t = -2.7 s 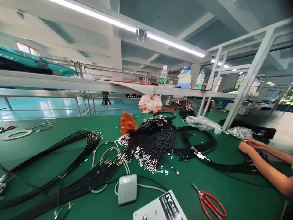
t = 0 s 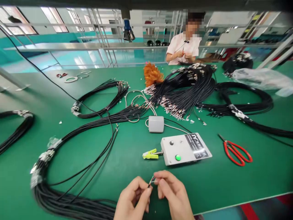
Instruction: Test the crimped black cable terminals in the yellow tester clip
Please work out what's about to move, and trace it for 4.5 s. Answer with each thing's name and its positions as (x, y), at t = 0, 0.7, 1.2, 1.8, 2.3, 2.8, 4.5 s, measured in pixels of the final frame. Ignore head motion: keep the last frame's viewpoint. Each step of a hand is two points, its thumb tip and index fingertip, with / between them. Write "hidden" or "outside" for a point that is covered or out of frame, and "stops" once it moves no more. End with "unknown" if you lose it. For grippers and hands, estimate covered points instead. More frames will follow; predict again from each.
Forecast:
black cable with crimped terminals: (150, 184) (152, 179) (149, 183) (139, 172) (140, 157) (142, 156) (104, 151)
left hand: (153, 186)/(148, 199) (154, 175)/(152, 177) (147, 182)/(149, 187) (139, 168)/(140, 175) (140, 154)/(139, 159) (143, 153)/(141, 158) (103, 155)/(101, 150)
right hand: (160, 178)/(154, 176) (155, 181)/(154, 192) (156, 183)/(152, 188) (151, 162)/(151, 158) (154, 155)/(155, 157) (153, 159)/(154, 152) unknown

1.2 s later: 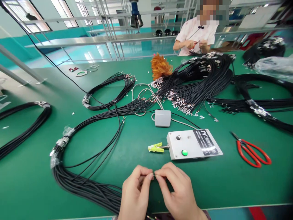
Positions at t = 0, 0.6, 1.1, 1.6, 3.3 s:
black cable with crimped terminals: (153, 175) (144, 163) (145, 149) (147, 148) (111, 142)
left hand: (152, 173)/(153, 178) (144, 160)/(145, 166) (145, 147)/(144, 151) (148, 146)/(146, 150) (110, 145)/(108, 141)
right hand: (160, 175)/(156, 179) (156, 155)/(156, 152) (159, 149)/(160, 150) (157, 152)/(159, 146) unknown

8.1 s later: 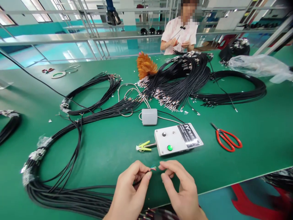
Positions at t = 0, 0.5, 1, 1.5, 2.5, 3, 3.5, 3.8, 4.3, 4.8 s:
black cable with crimped terminals: (150, 170) (151, 171) (153, 174) (153, 180) (154, 176) (154, 177) (154, 182) (154, 186) (150, 176) (150, 170)
left hand: (150, 171)/(149, 180) (149, 172)/(150, 182) (149, 174)/(151, 179) (149, 179)/(154, 183) (152, 177)/(156, 185) (152, 179)/(156, 186) (146, 181)/(155, 187) (147, 183)/(156, 190) (149, 176)/(151, 189) (149, 171)/(150, 183)
right hand: (164, 175)/(160, 166) (158, 172)/(156, 177) (161, 177)/(157, 181) (159, 176)/(157, 184) (163, 181)/(158, 181) (157, 177)/(156, 180) (156, 182)/(158, 187) (158, 186)/(159, 192) (157, 170)/(156, 175) (159, 175)/(154, 167)

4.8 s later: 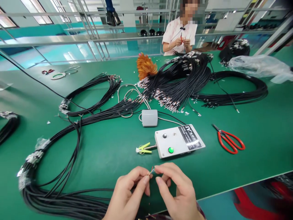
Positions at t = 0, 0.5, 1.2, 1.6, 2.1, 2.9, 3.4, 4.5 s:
black cable with crimped terminals: (150, 174) (149, 173) (149, 173) (148, 174) (146, 175) (146, 175) (147, 175) (139, 180)
left hand: (149, 175)/(150, 188) (148, 176)/(151, 186) (149, 175)/(150, 186) (147, 175)/(148, 184) (145, 175)/(146, 174) (145, 177)/(147, 175) (146, 176)/(148, 176) (139, 178)/(139, 184)
right hand: (160, 178)/(154, 170) (159, 184)/(153, 172) (155, 174)/(153, 175) (151, 172)/(151, 179) (151, 171)/(151, 176) (151, 174)/(152, 181) (150, 174)/(150, 178) (139, 175)/(142, 179)

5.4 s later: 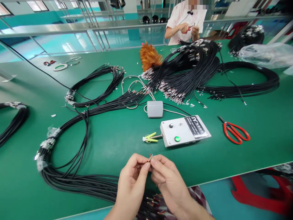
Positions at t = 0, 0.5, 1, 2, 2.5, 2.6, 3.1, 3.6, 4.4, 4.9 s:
black cable with crimped terminals: (149, 161) (150, 162) (151, 159) (138, 145) (142, 141) (142, 141) (143, 141) (143, 140) (111, 126) (113, 123)
left hand: (151, 163)/(150, 168) (156, 161)/(156, 155) (151, 156)/(151, 159) (136, 143)/(136, 148) (139, 138)/(139, 143) (140, 138)/(140, 142) (140, 137)/(141, 141) (139, 137)/(141, 141) (108, 115)/(109, 119) (105, 153)/(107, 151)
right hand: (151, 159)/(151, 166) (151, 159)/(153, 163) (155, 157)/(155, 164) (153, 143)/(152, 139) (156, 139)/(155, 139) (157, 140)/(155, 139) (156, 141)/(154, 138) (169, 138)/(167, 133) (178, 169)/(174, 169) (176, 169)/(172, 168)

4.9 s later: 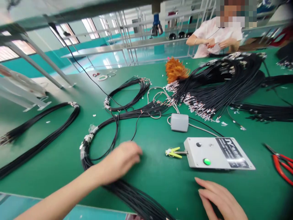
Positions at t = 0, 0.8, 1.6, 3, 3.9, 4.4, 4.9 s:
black cable with crimped terminals: hidden (135, 198) (186, 191) (178, 179) (178, 179) (176, 175) (179, 180)
left hand: (132, 157)/(134, 155) (130, 202)/(132, 203) (188, 192)/(187, 206) (184, 181)/(180, 187) (183, 180)/(179, 186) (182, 177)/(180, 170) (182, 180)/(179, 176)
right hand: (205, 196)/(199, 193) (206, 197)/(198, 194) (202, 196)/(199, 192) (186, 173)/(182, 175) (183, 178)/(182, 184) (182, 176)/(181, 181) (183, 174)/(181, 180)

